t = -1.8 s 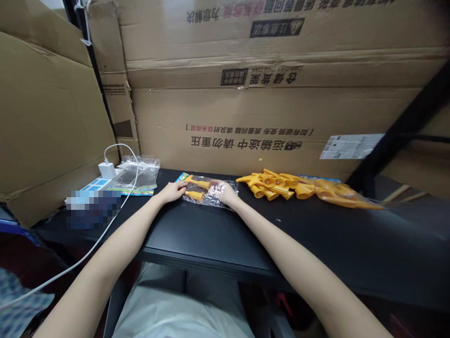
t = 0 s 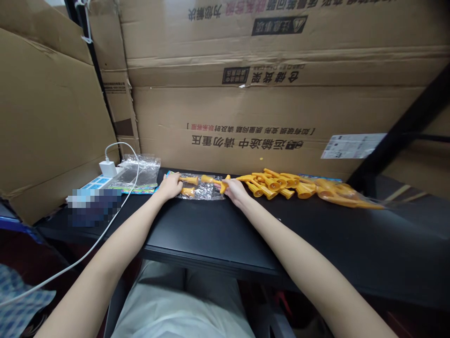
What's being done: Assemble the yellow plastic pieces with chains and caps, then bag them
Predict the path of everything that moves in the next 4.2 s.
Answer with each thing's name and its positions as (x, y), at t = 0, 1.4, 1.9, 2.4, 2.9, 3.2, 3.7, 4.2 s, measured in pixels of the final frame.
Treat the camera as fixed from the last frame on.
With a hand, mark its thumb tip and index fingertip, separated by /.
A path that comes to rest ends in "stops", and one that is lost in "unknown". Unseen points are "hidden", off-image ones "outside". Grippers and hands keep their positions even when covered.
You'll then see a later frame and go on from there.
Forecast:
yellow plastic nozzle: (210, 179) (198, 181) (196, 182) (194, 182) (194, 181) (194, 182) (198, 181) (199, 178)
left hand: (180, 182)/(183, 177) (182, 184)/(179, 178) (189, 185)/(185, 178) (180, 182)/(181, 174) (183, 189)/(186, 178) (183, 191)/(187, 178) (183, 188)/(186, 179) (189, 189)/(194, 182)
right hand: (221, 180)/(224, 179) (212, 186)/(215, 186) (213, 188)/(216, 188) (205, 194)/(205, 189) (202, 191)/(205, 191) (202, 194)/(204, 188) (206, 192)/(207, 187) (207, 189)/(208, 184)

